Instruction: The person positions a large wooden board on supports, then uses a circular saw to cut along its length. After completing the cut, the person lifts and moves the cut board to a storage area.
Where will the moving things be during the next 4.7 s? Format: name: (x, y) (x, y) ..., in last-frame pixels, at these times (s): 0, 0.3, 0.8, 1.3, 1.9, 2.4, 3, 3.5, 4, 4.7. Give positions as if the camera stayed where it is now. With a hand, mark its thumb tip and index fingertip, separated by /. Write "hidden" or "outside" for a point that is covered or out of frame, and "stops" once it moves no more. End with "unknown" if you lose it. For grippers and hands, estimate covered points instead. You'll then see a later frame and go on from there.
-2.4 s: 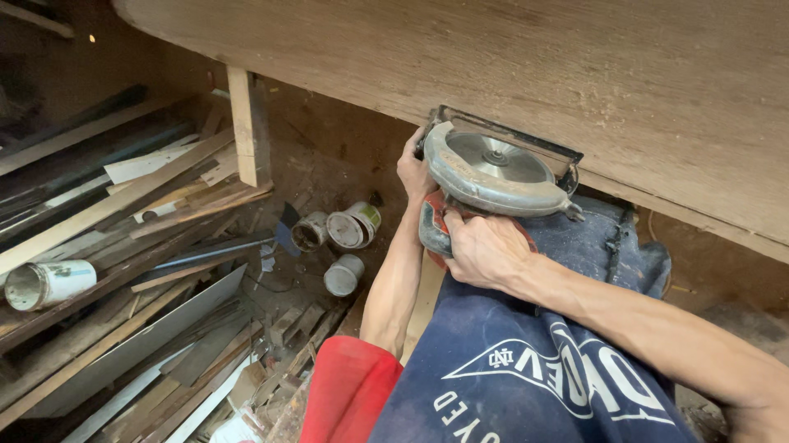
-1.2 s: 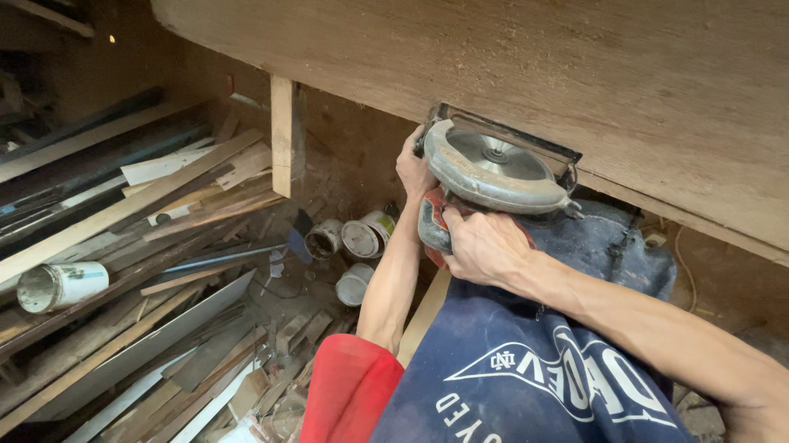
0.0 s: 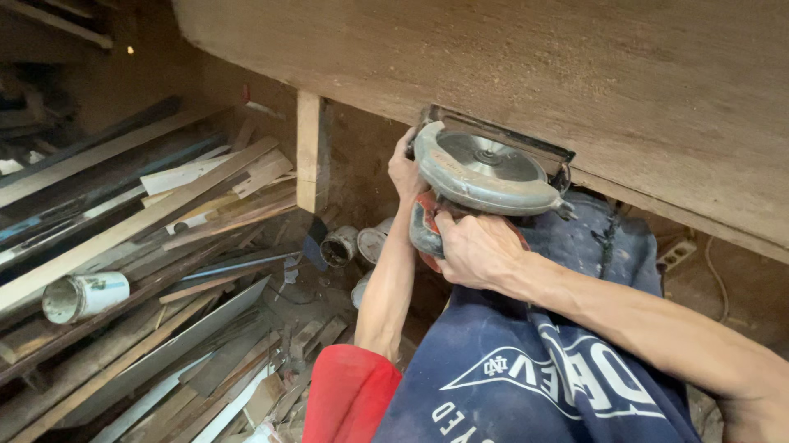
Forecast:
red and silver circular saw: (483, 176) (477, 175) (465, 171) (447, 163) (423, 155) (407, 149) (394, 144) (388, 141) (389, 142) (367, 136)
left hand: (428, 142)/(414, 127) (426, 143)/(409, 128) (412, 137)/(398, 123) (397, 130)/(380, 118) (378, 124)/(364, 113) (365, 119)/(349, 105) (351, 119)/(336, 109) (343, 120)/(329, 108) (347, 134)/(316, 106) (330, 128)/(307, 106)
right hand: (436, 253)/(450, 224) (426, 254)/(443, 217) (411, 245)/(429, 212) (392, 237)/(410, 211) (366, 226)/(382, 194) (351, 217)/(363, 188) (332, 215)/(345, 180) (331, 212)/(343, 186) (334, 211)/(348, 185) (304, 203)/(321, 177)

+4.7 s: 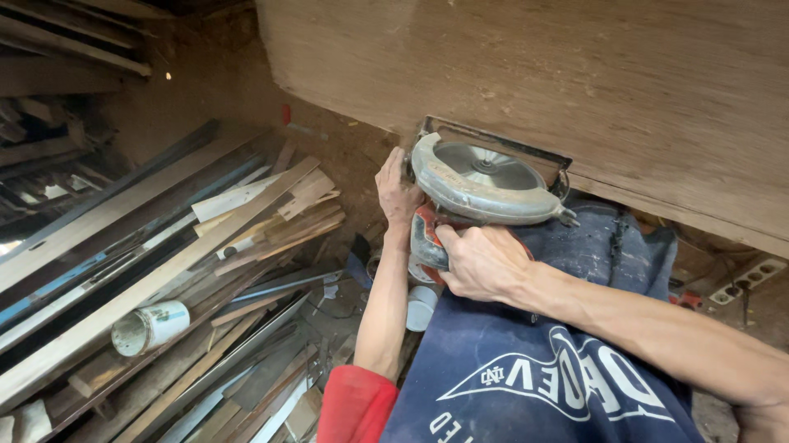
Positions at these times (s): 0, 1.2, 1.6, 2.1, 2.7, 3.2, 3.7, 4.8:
red and silver circular saw: (481, 186) (449, 177) (449, 176) (433, 171) (405, 160) (380, 152) (361, 145) (352, 138)
left hand: (422, 170)/(401, 150) (412, 156)/(392, 132) (410, 152)/(395, 132) (399, 149)/(385, 129) (376, 136)/(370, 121) (350, 123)/(353, 112) (337, 118)/(340, 106) (329, 117)/(326, 109)
right hand: (438, 270)/(451, 239) (390, 250)/(406, 223) (385, 247)/(406, 221) (368, 241)/(387, 218) (338, 226)/(354, 205) (317, 218)/(334, 196) (301, 208)/(317, 187) (286, 194)/(299, 176)

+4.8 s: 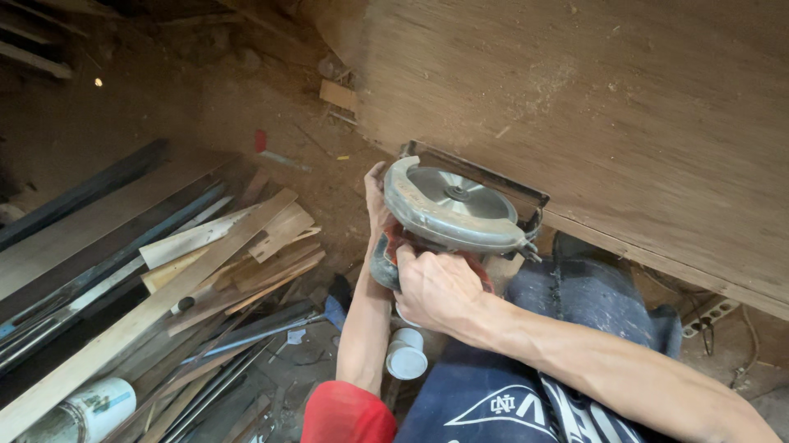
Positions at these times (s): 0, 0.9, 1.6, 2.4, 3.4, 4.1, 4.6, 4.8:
red and silver circular saw: (450, 209) (415, 193) (382, 178) (309, 166) outside outside outside (781, 420)
left hand: (398, 175)/(385, 163) (355, 158)/(379, 153) (347, 152)/(342, 146) (281, 145)/(272, 122) (544, 295)/(541, 277) (660, 325)/(661, 317) (698, 338)/(694, 326) (708, 343)/(704, 332)
right hand: (402, 288)/(414, 262) (364, 266)/(377, 243) (338, 248)/(345, 228) (291, 239)/(297, 214) outside outside (712, 419)/(721, 404) (707, 366)/(715, 355)

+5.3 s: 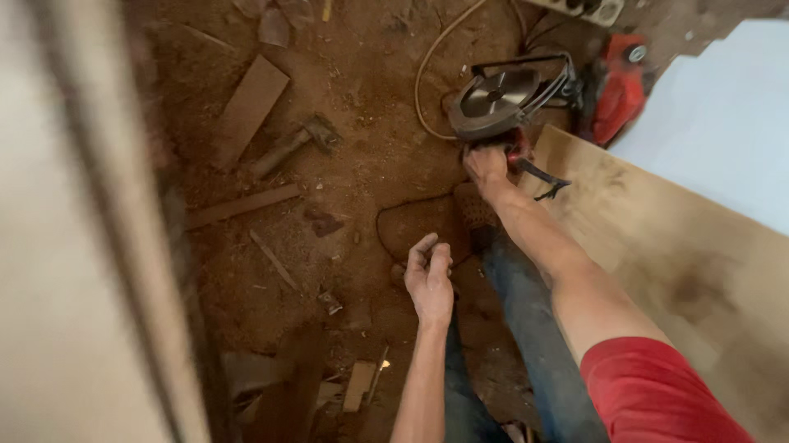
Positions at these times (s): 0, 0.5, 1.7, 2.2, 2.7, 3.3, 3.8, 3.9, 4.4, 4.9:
red and silver circular saw: (508, 111) (476, 149) (445, 171) stops
long thin plywood strip: (142, 234) hidden (205, 388) outside (45, 437) outside outside outside outside outside
left hand: (442, 246)/(438, 237) (433, 258)/(427, 251) outside outside outside outside outside outside outside outside
right hand: (479, 168)/(476, 158) (462, 204)/(461, 193) outside outside outside outside outside outside outside outside

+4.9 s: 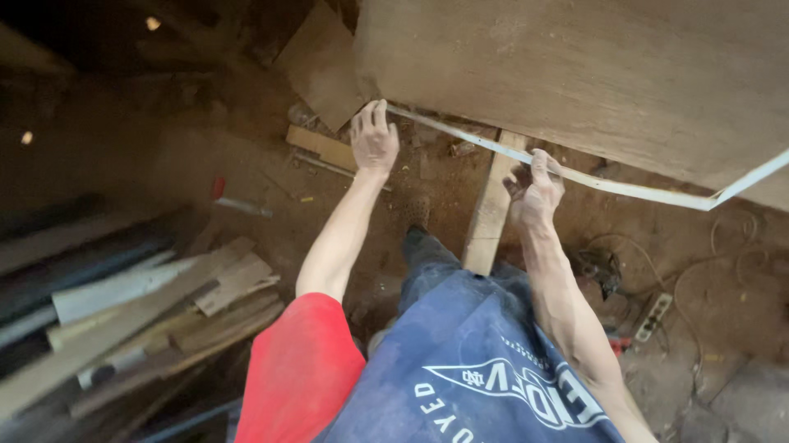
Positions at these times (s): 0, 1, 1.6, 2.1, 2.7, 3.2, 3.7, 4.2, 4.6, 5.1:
long plywood board with one white face: (604, 74) (604, 74) (604, 74) (604, 74) (604, 74) (604, 74) (604, 74) (604, 74) (766, 109) outside
long thin plywood strip: (641, 192) (664, 119) (712, 31) (716, 69) outside outside stops
left hand: (390, 125)/(382, 105) (376, 111)/(383, 96) (380, 104)/(387, 93) (388, 118)/(390, 109) (468, 8)/(468, 25) (562, 153)/(548, 144) (666, 266)/(661, 250) (727, 237)/(754, 223) (745, 195)/outside outside
right hand: (545, 153)/(541, 154) (546, 106)/(545, 106) (506, 70)/(512, 67) (515, 80)/(511, 103) (531, 34)/(526, 36) (575, 214)/(564, 215) (658, 277)/(651, 276) (767, 228)/(752, 225) outside outside

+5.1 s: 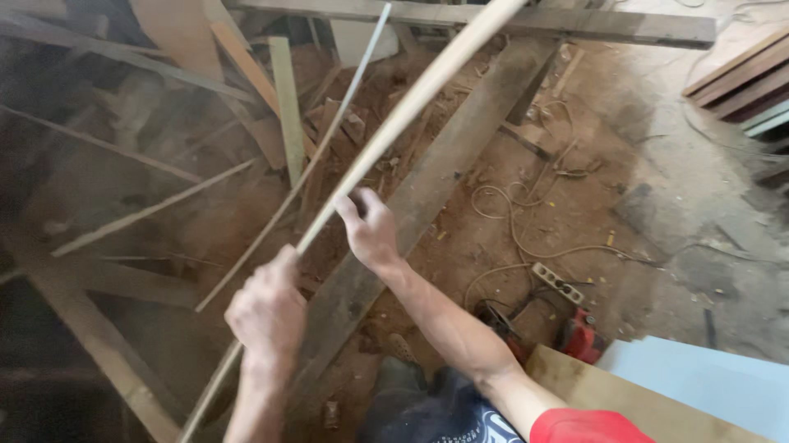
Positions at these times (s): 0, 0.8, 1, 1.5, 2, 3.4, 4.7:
long plywood board with one white face: (345, 191) (322, 183) (334, 189) (358, 257) (313, 293) (397, 174) (397, 165)
left hand: (282, 271)/(289, 258) (192, 203)/(187, 197) (222, 211)/(212, 208) (292, 226)/(273, 219) (322, 344)/(302, 351) (371, 280)/(359, 267) (368, 280)/(357, 268)
right hand: (340, 199)/(344, 195) (360, 204)/(365, 212) (382, 203)/(383, 213) (423, 217)/(437, 228) (433, 227)/(442, 229) (451, 241)/(443, 245) (438, 229)/(442, 232)

